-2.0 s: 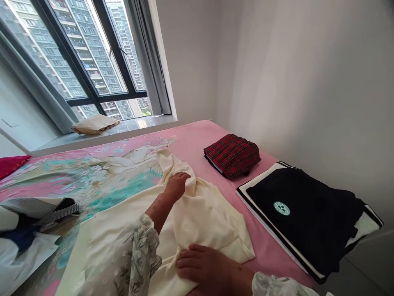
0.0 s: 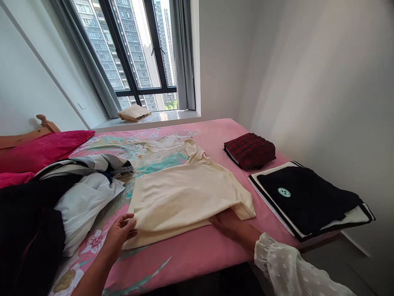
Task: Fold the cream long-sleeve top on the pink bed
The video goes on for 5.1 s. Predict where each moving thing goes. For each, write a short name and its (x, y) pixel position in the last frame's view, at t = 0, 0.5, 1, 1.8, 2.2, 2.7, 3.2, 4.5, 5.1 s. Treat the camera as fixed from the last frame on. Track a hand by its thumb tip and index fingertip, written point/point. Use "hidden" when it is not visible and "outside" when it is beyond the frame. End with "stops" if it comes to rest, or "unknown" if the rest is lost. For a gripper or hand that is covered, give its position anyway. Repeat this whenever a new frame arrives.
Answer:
left hand: (138, 218)/(133, 215) (145, 215)/(143, 207) (145, 218)/(144, 215) (156, 220)/(161, 210) (168, 223)/(165, 210) (156, 231)/(163, 214) (147, 233)/(158, 222) (156, 224)/(153, 209) (140, 242)/(151, 223)
right hand: (213, 219)/(207, 204) (206, 219)/(201, 206) (218, 223)/(217, 208) (203, 220)/(202, 219) (203, 209)/(205, 195) (228, 214)/(216, 202) (230, 210)/(221, 205) (194, 214)/(193, 199) (254, 223)/(237, 208)

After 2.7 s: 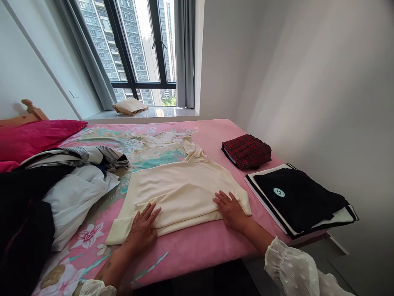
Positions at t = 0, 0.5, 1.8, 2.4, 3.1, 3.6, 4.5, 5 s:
cream long-sleeve top: (183, 193) (184, 194) (183, 197) (184, 193) (186, 209) (187, 212) (186, 215) (185, 211)
left hand: (153, 226)/(160, 209) (143, 228)/(154, 218) (152, 220)/(150, 205) (135, 238)/(147, 219) (109, 265)/(134, 243) (163, 244)/(177, 230) (134, 288)/(137, 259) unknown
right hand: (225, 211)/(214, 199) (227, 208)/(218, 203) (192, 210)/(190, 196) (250, 220)/(234, 206) (252, 229)/(233, 220) (205, 243)/(197, 229) (270, 242)/(264, 229) (261, 241)/(260, 235)

